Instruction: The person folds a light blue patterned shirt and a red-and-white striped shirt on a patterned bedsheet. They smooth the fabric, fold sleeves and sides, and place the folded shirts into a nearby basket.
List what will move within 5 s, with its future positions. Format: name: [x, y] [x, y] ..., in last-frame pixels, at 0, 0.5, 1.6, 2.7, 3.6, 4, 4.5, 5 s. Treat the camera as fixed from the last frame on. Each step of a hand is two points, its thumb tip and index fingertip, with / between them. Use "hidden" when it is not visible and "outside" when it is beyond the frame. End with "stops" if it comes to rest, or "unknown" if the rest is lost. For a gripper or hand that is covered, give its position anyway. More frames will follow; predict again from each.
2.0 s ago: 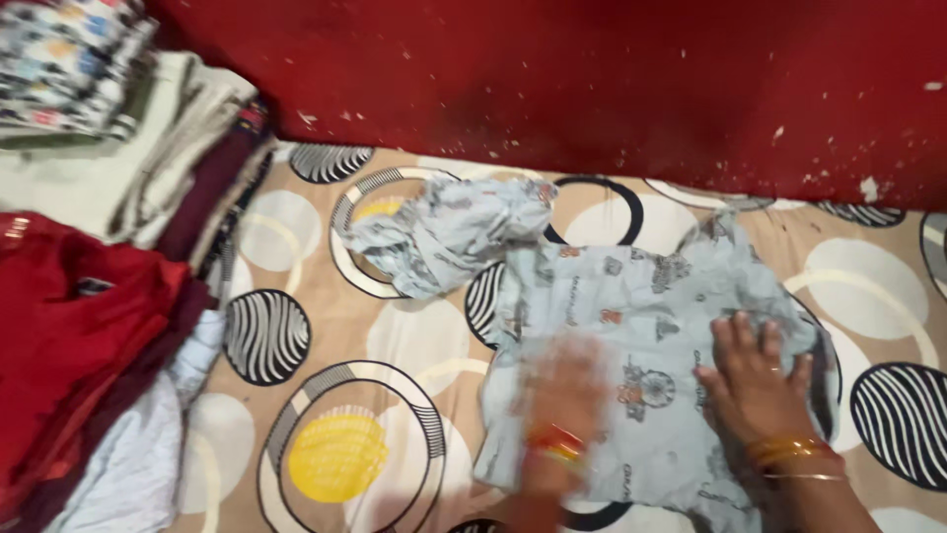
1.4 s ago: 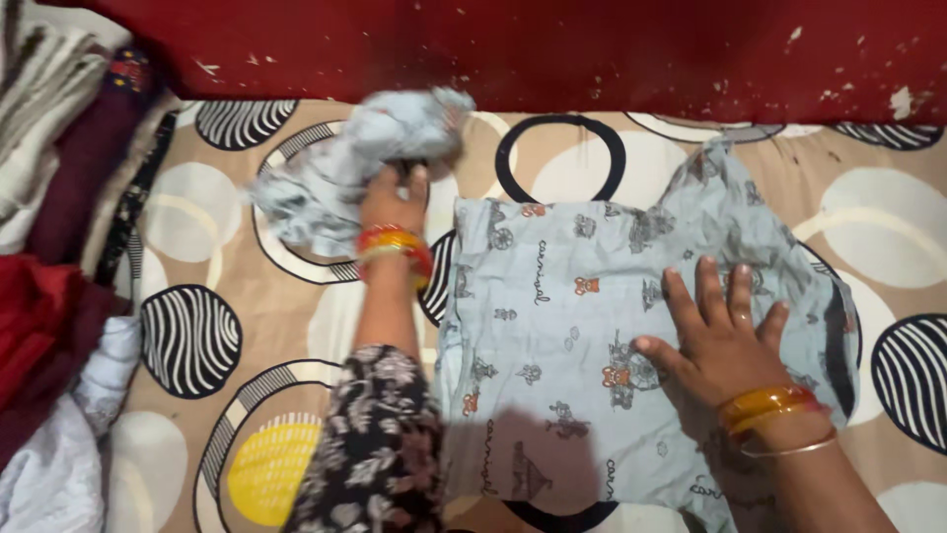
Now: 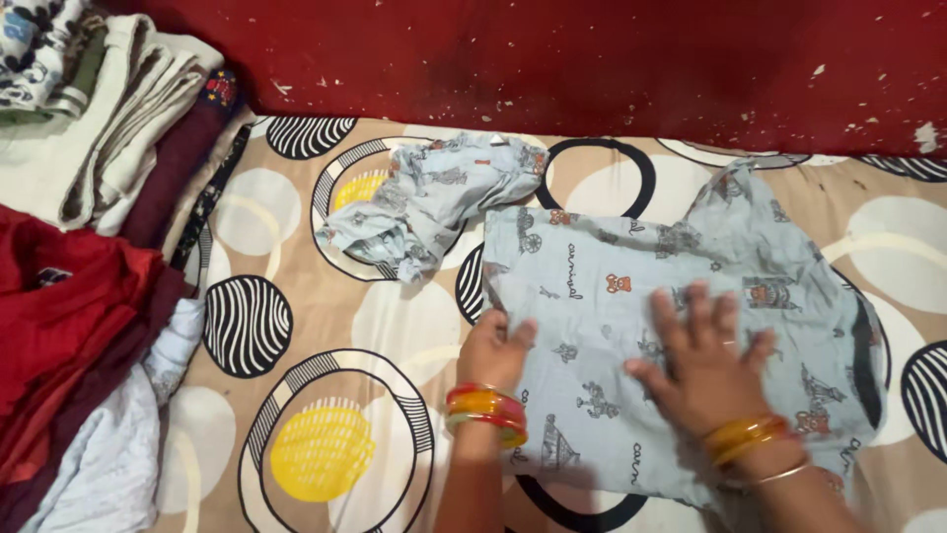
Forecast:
light blue patterned collared shirt: [669, 348] [669, 346] [665, 361] [665, 361] [665, 361] [665, 361] [657, 379] [676, 394]
left hand: [528, 316]/[511, 329] [492, 312]/[461, 322] [636, 314]/[634, 269] [538, 398]/[512, 351] [540, 394]/[510, 343] [471, 509]/[496, 437] [483, 413]/[491, 401] [506, 448]/[523, 408]
right hand: [626, 364]/[655, 289] [676, 360]/[728, 301] [676, 325]/[697, 279] [743, 455]/[739, 382] [826, 472]/[758, 407] [829, 471]/[761, 420] [862, 416]/[869, 421] [847, 475]/[877, 452]

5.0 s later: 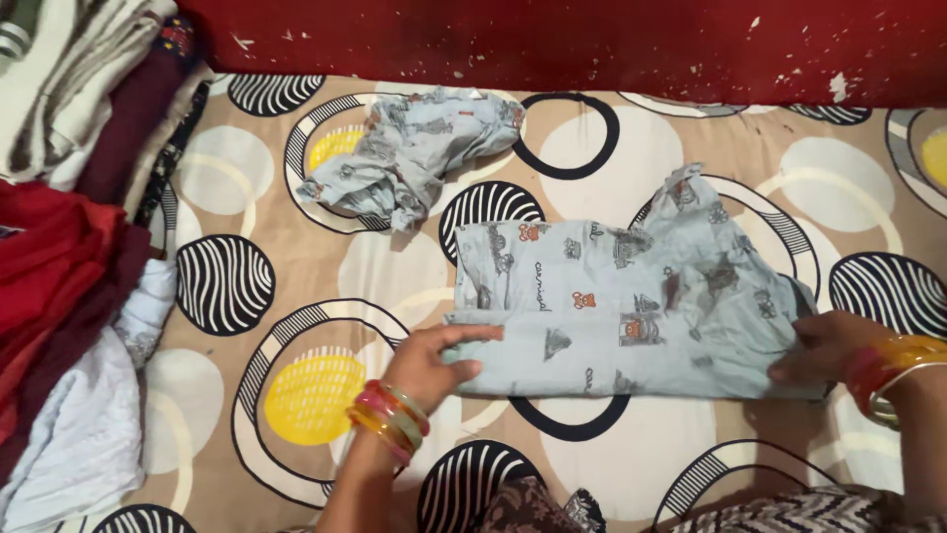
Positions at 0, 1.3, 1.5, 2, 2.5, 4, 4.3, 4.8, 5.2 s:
light blue patterned collared shirt: [633, 311] [632, 306] [624, 312] [618, 298] [615, 296] [611, 328] [615, 295] [611, 294] [604, 284]
left hand: [486, 372]/[499, 335] [520, 351]/[492, 311] [505, 349]/[474, 309] [553, 310]/[527, 267] [526, 258]/[529, 220] [453, 287]/[436, 293] [448, 279]/[431, 288] [445, 282]/[426, 290] [654, 274]/[669, 254]
right hand: [773, 374]/[795, 355] [709, 366]/[746, 318] [702, 370]/[747, 323] [686, 322]/[695, 273] [660, 242]/[637, 208] [754, 289]/[739, 262] [732, 245]/[749, 208] [731, 214]/[745, 194] [698, 280]/[692, 235]

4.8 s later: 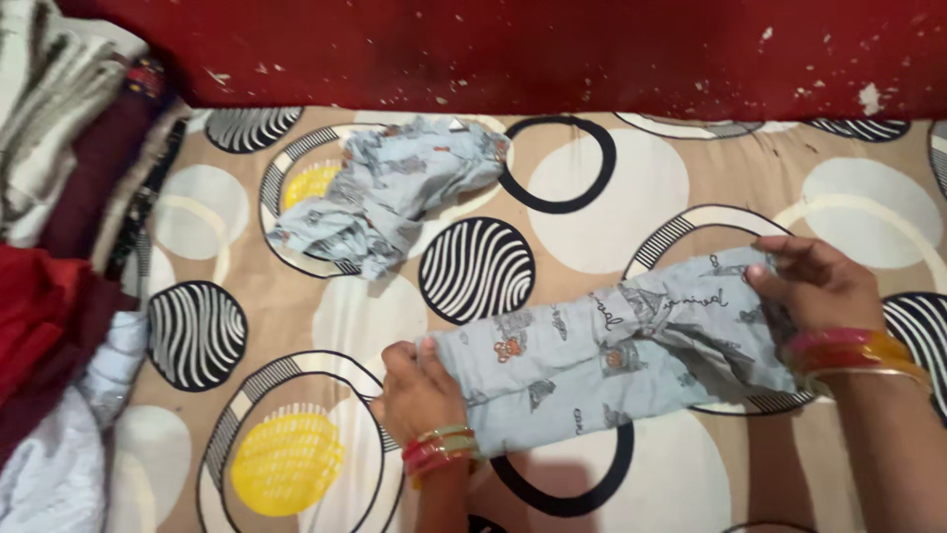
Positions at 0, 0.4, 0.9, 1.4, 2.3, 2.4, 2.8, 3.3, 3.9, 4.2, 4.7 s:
light blue patterned collared shirt: [610, 355] [601, 346] [597, 356] [607, 357] [616, 364] [616, 364] [614, 351] [582, 352] [629, 338] [666, 342] [615, 351]
left hand: [426, 342]/[407, 348] [655, 344]/[672, 322] [682, 342]/[688, 323] [705, 334]/[696, 313] [520, 393]/[493, 348] [497, 397]/[473, 358] [476, 377]/[430, 367] [409, 376]/[373, 384] [712, 317]/[661, 294] [652, 285]/[648, 270] [580, 294]/[547, 307]
right hand: [750, 265]/[767, 240] [709, 346]/[702, 291] [762, 353]/[732, 305] [767, 322]/[758, 297] [691, 417]/[664, 305] [694, 434]/[667, 314] [628, 350]/[650, 297] [543, 416]/[543, 324] [762, 304]/[737, 271] [694, 312]/[702, 271] [625, 408]/[669, 295]

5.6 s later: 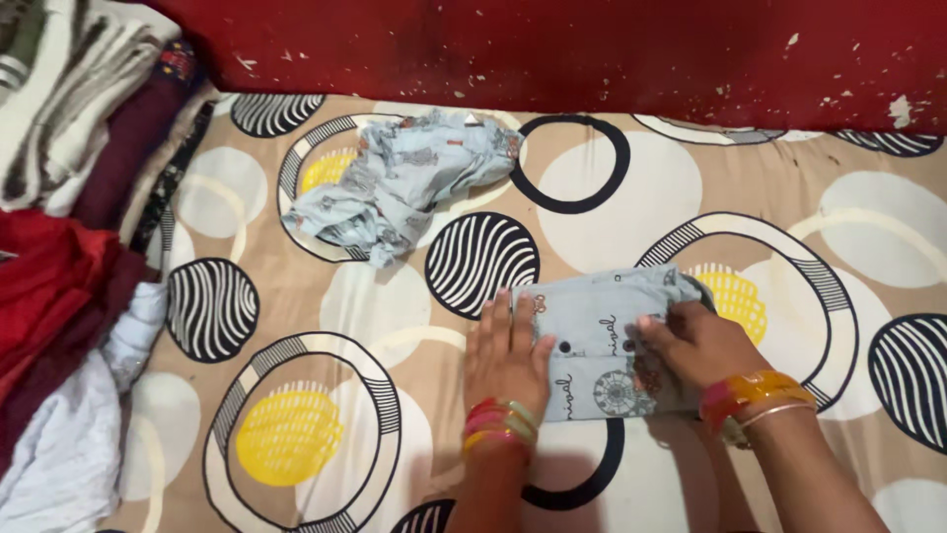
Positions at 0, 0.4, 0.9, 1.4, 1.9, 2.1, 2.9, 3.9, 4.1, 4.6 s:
light blue patterned collared shirt: [610, 343] [666, 318] [565, 337] [581, 338] [588, 341] [561, 346] [680, 185] [612, 212] stops
light blue patterned shorts: [400, 182] [400, 182] [400, 182] [400, 182] [400, 182] [400, 182] [400, 182] [566, 329] [561, 332] [525, 506]
left hand: [557, 338]/[531, 297] [634, 388]/[630, 336] [558, 407]/[564, 385] [541, 249]/[530, 254] [556, 250]/[531, 234] [527, 350]/[454, 319] [671, 253]/[679, 206] [438, 430]/[418, 319] [494, 430]/[471, 357] outside/[351, 456]
right hand: [648, 324]/[675, 321] [697, 271]/[629, 322] [614, 337]/[642, 322] [575, 461]/[575, 399] [575, 430]/[595, 397] [603, 344]/[641, 319] [680, 311]/[703, 236] [657, 314]/[598, 276] [651, 291]/[624, 232] [707, 457]/[695, 403]

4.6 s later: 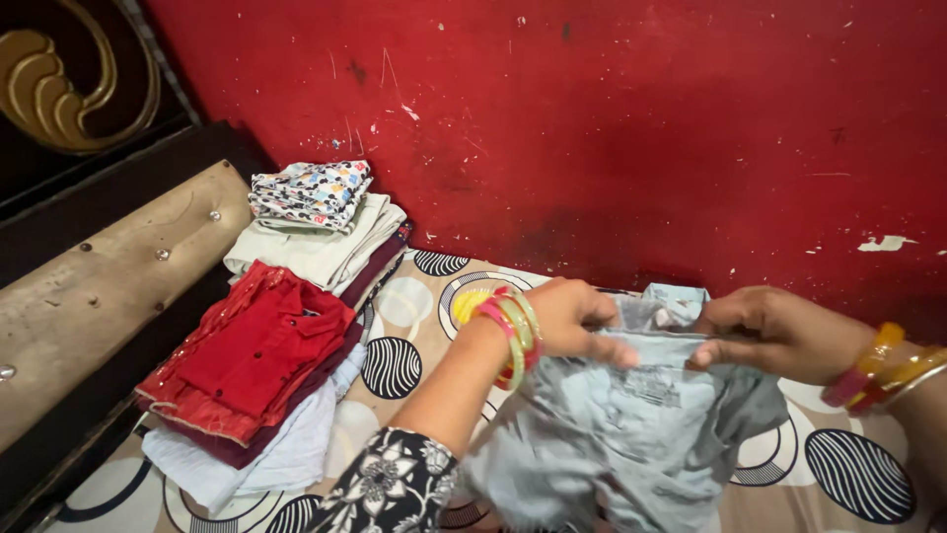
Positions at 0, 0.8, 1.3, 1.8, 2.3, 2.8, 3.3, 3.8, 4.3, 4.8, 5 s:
light blue patterned shorts: [629, 422] [643, 394] [626, 389] [620, 340] [600, 361] [609, 334] [576, 396] [574, 423] [596, 450] [592, 453] [587, 450]
left hand: [622, 364]/[600, 341] [615, 348]/[614, 327] [595, 289]/[581, 278] [612, 298]/[607, 291] [573, 398]/[578, 380] [508, 341]/[524, 309] [498, 296]/[503, 282] [510, 417]/[494, 397] [521, 461]/[522, 457] [530, 422]/[523, 415] [495, 392]/[497, 388]
right hand: [696, 362]/[694, 359] [717, 371]/[726, 332] [656, 331]/[636, 324] [635, 283]/[620, 289] [593, 340]/[597, 354] [652, 321]/[659, 299] [634, 379]/[656, 325] [620, 456]/[634, 454] [677, 495]/[686, 496] [637, 442]/[658, 463] [643, 448]/[661, 462]

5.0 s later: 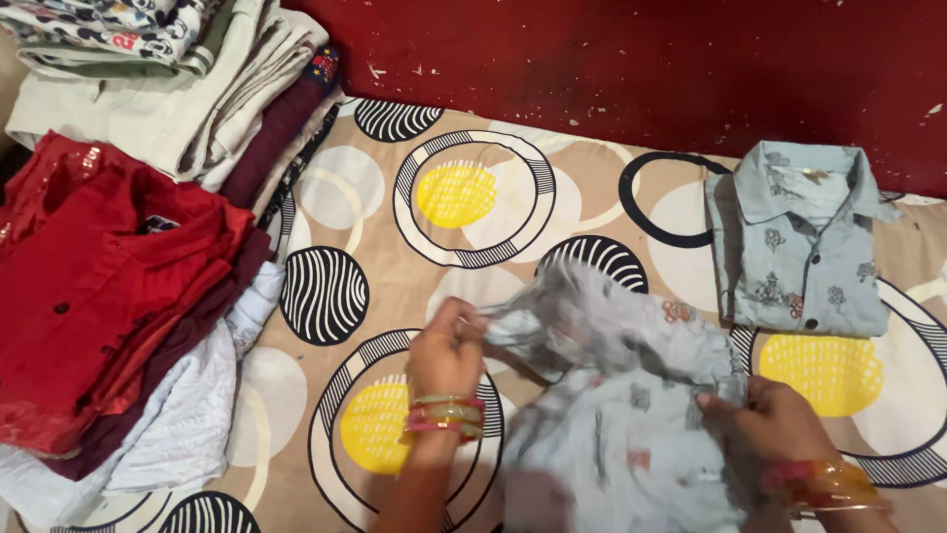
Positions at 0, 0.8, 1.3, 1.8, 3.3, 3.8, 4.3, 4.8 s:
light blue patterned shorts: [614, 400] [613, 387] [644, 371] [638, 375] [629, 366] [634, 376] [655, 286] [611, 353]
left hand: [483, 335]/[486, 328] [581, 386]/[546, 385] [557, 352]/[561, 376] [563, 366]/[556, 374] [542, 346]/[524, 333] [558, 362]/[567, 342] [544, 340]/[558, 312] [537, 442]/[559, 412]
right hand: [700, 405]/[723, 422] [705, 363]/[669, 363] [783, 357]/[734, 339] [750, 368]/[768, 357] [758, 366]/[745, 345] [730, 378]/[731, 385] [767, 342]/[766, 354] [695, 404]/[743, 422]

